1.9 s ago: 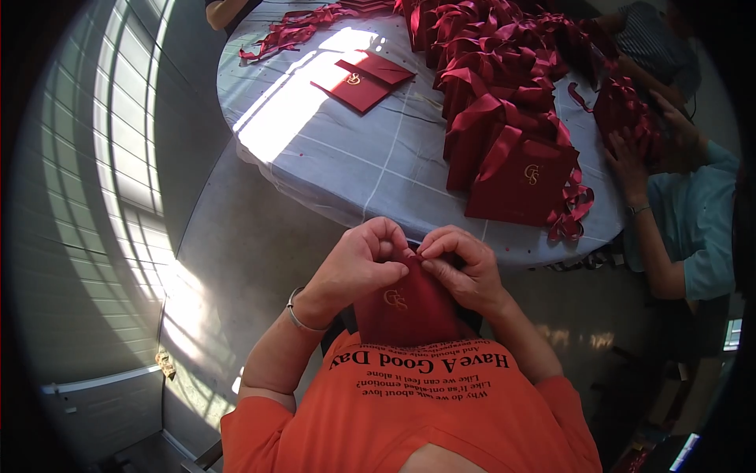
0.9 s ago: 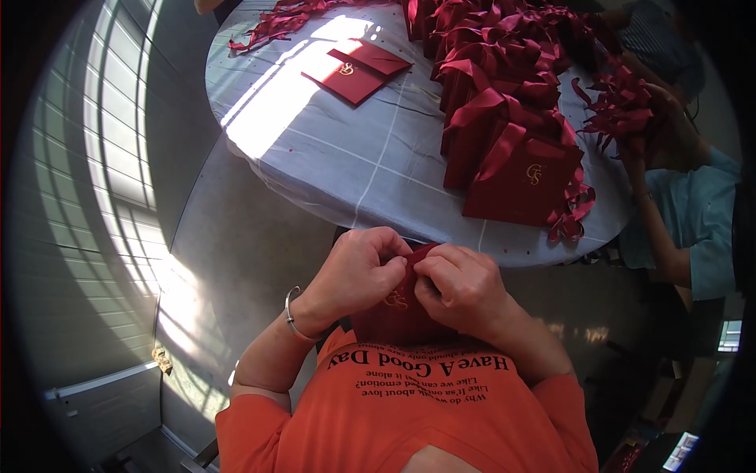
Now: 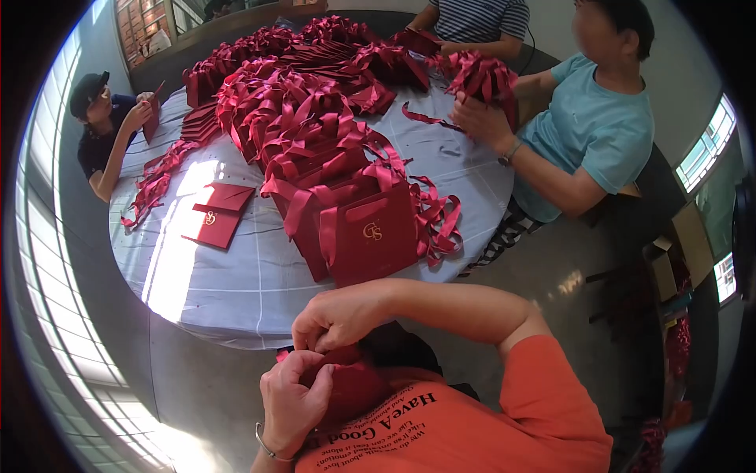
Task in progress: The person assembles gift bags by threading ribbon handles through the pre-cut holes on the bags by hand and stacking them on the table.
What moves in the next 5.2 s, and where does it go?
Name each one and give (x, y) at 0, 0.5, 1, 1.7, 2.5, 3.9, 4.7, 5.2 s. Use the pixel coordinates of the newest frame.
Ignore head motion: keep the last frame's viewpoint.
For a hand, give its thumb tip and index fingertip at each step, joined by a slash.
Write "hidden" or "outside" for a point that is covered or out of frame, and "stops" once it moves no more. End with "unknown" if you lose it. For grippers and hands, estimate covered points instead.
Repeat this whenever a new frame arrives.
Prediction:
red gift bag with gold logo: (351, 388) (357, 384) (320, 404) (278, 341) (287, 348) (280, 316) stops
red satin ribbon handle: (337, 358) (339, 354) (318, 391) (293, 305) (303, 317) (296, 294) (295, 296) (299, 302)
stack of red gift bags with ribbons: (337, 189) (337, 189) (337, 189) (337, 189) (337, 189) hidden (316, 135) (321, 148)
left hand: (324, 367)/(318, 363) (334, 371)/(326, 367) (293, 397)/(287, 392) (262, 299)/(260, 291) (274, 306)/(270, 296) (258, 273)/(257, 268) stops
right hand: (318, 348)/(303, 349) (322, 333)/(303, 323) (318, 333)/(328, 346) (280, 262)/(277, 254) (254, 264)/(264, 258) unknown

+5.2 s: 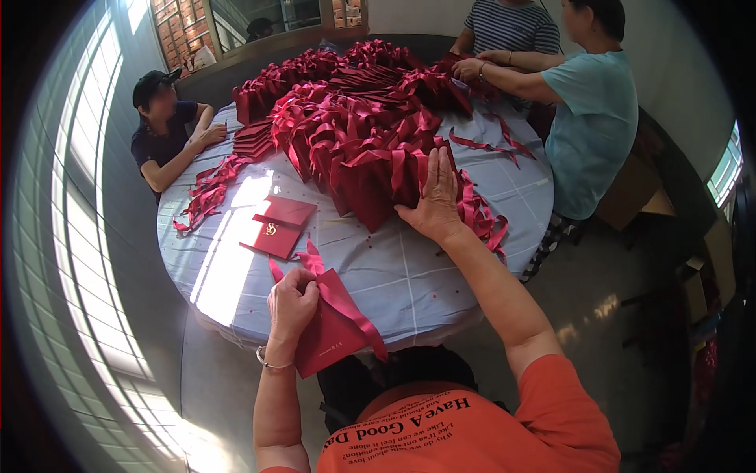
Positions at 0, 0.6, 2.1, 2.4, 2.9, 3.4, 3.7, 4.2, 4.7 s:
red gift bag with gold logo: (327, 323) (335, 338) (348, 348) (345, 349) (346, 350) (350, 354) (367, 361) (367, 357) (359, 360)
red satin ribbon handle: (351, 311) (360, 323) (366, 343) (363, 343) (371, 341) (355, 311) (386, 342) (351, 313) (335, 312)
left hand: (313, 282)/(310, 278) (327, 294)/(324, 285) (339, 312)/(337, 306) (336, 309)/(334, 303) (334, 307)/(337, 296) (338, 313)/(339, 303) (353, 319)/(353, 312) (322, 336)/(329, 321) (332, 342)/(331, 328)
right hand: (399, 207)/(436, 147) (395, 271)/(393, 236) (324, 265)/(332, 258) (336, 260)/(345, 252) (416, 297)/(402, 287) (413, 365)/(394, 366) (399, 355)/(387, 355) (364, 314)/(366, 310) (353, 317)/(347, 300)

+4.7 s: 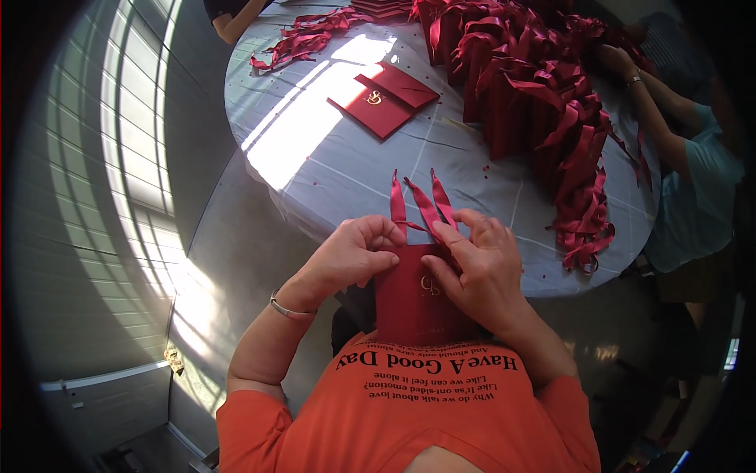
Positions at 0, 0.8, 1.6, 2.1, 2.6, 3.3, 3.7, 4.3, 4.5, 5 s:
red gift bag with gold logo: (419, 296) (430, 293) (430, 299) (428, 299) (426, 303) (435, 303) (437, 300) (442, 299) (436, 302) (438, 305)
red satin ribbon handle: (419, 228) (413, 228) (421, 243) (423, 245) (434, 229) (455, 290) (457, 294) (442, 285) (441, 280) (457, 252)
left hand: (396, 259)/(402, 241) (399, 261)/(404, 238) (403, 263)/(410, 238) (409, 263)/(412, 249) (409, 254)/(411, 256) (415, 263)/(420, 258) (409, 272)/(406, 263) (409, 273)/(411, 261) stops
right hand: (439, 246)/(443, 225) (419, 231)/(424, 221) (424, 256)/(428, 242) (428, 252)/(426, 243) (428, 268)/(427, 263) (431, 244)/(428, 239) (420, 263)/(404, 251) (415, 234)/(413, 219) (441, 240)/(439, 221) (458, 261)/(476, 258)

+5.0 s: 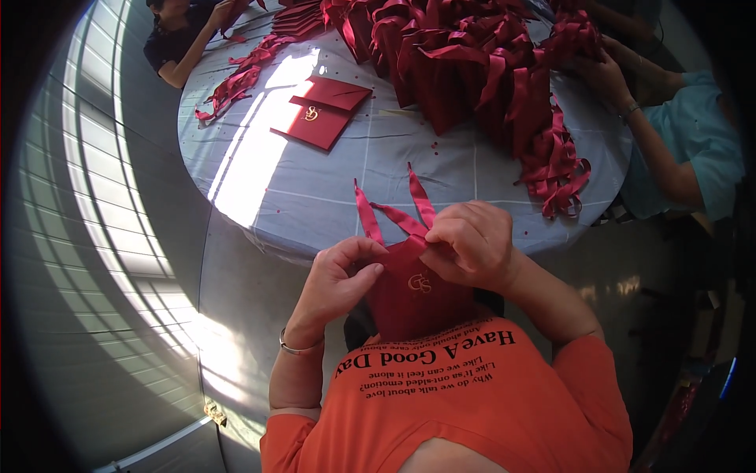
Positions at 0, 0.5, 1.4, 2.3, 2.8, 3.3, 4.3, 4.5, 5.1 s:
red satin ribbon handle: (419, 236) (409, 259) (413, 276) (395, 267) (395, 255) (400, 248) (409, 238) (397, 246) (408, 239)
left hand: (381, 267)/(385, 252) (381, 266)/(387, 252) (378, 268)/(384, 249) (381, 274)/(387, 250) (390, 280)/(391, 248) (385, 260)/(386, 257) (376, 261)/(378, 258) stops
right hand: (425, 245)/(437, 237) (396, 225)/(389, 219) (439, 261)/(438, 259) (415, 261)/(390, 250) (413, 262)/(419, 259) (402, 240)/(405, 239) (413, 255)/(407, 244) (413, 261)/(409, 256) (386, 246)/(380, 245)

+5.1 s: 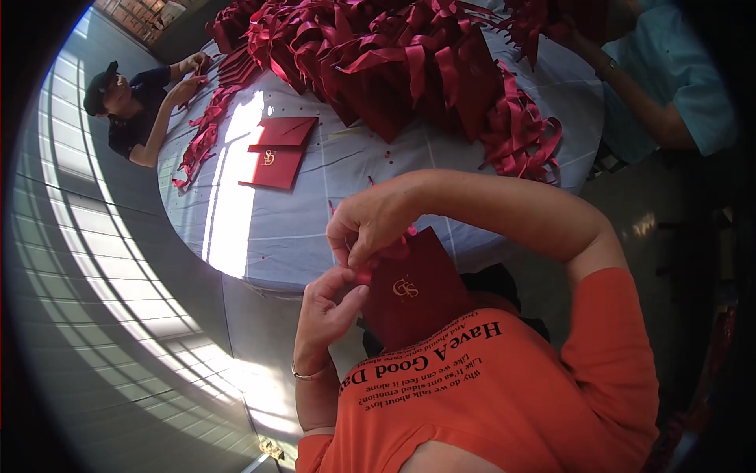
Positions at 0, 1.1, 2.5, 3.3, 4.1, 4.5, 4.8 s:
red gift bag with gold logo: (411, 290) (408, 295) (413, 302) (483, 68) (508, 78) (470, 76) (474, 72)
red satin ribbon handle: (380, 257) (390, 270) (373, 264) (382, 14) hidden hidden hidden
bunch of loose red ribbons: (520, 132) (520, 132) (520, 132) (535, 129) (550, 135) (528, 119) (567, 81)
left hand: (360, 288)/(366, 283) (368, 288)/(372, 279) (362, 285)/(364, 276) (414, 49)/(416, 37) (525, 125)/(539, 94) (474, 129)/(473, 89) (491, 129)/(494, 92)
right hand: (359, 269)/(357, 269) (355, 234)/(357, 233) (353, 254)/(370, 231) (493, 164)/(501, 137) (495, 163)/(530, 108) (532, 125)/(535, 114) (581, 69)/(577, 63)

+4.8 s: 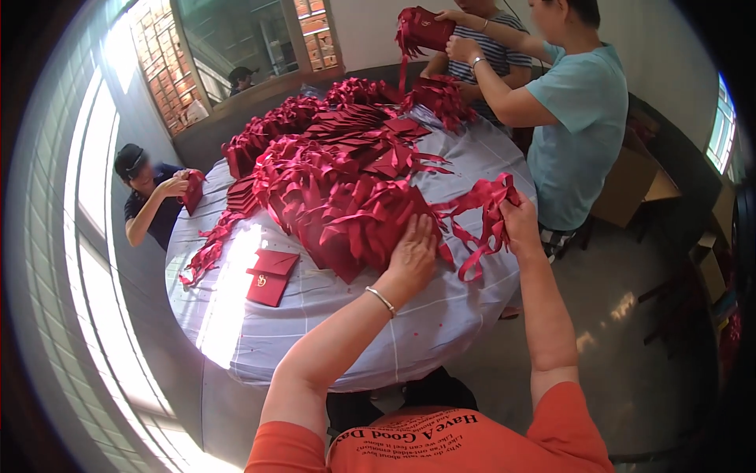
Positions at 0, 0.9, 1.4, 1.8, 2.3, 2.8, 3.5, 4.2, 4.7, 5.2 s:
bunch of loose red ribbons: (487, 210) (471, 199) (379, 297) (358, 314) (368, 309) stops
red gift bag with gold logo: (269, 277) (269, 277) (277, 273) (274, 263) (307, 344) (298, 360) (294, 397) (330, 420) (341, 423) (334, 428)
red satin ribbon handle: hidden hidden hidden hidden hidden hidden (431, 284) (385, 264) (329, 316) (340, 359)
left hand: (430, 264)/(430, 233) (372, 317)/(372, 308) (264, 286)/(255, 273) (265, 269)/(268, 261) (288, 360)/(286, 340) (267, 356)/(252, 343) (256, 381)/(255, 373) (303, 398)/(307, 398) (319, 410)/(322, 409) (321, 411)/(316, 400)
right hand: (498, 196)/(495, 191) (481, 178)/(476, 174) (373, 310)/(358, 289) (360, 334)/(352, 291) (319, 309)/(313, 299) (324, 356)/(326, 343) (458, 275)/(458, 266) (407, 257)/(408, 251) (345, 321)/(330, 309) (327, 402)/(314, 398)

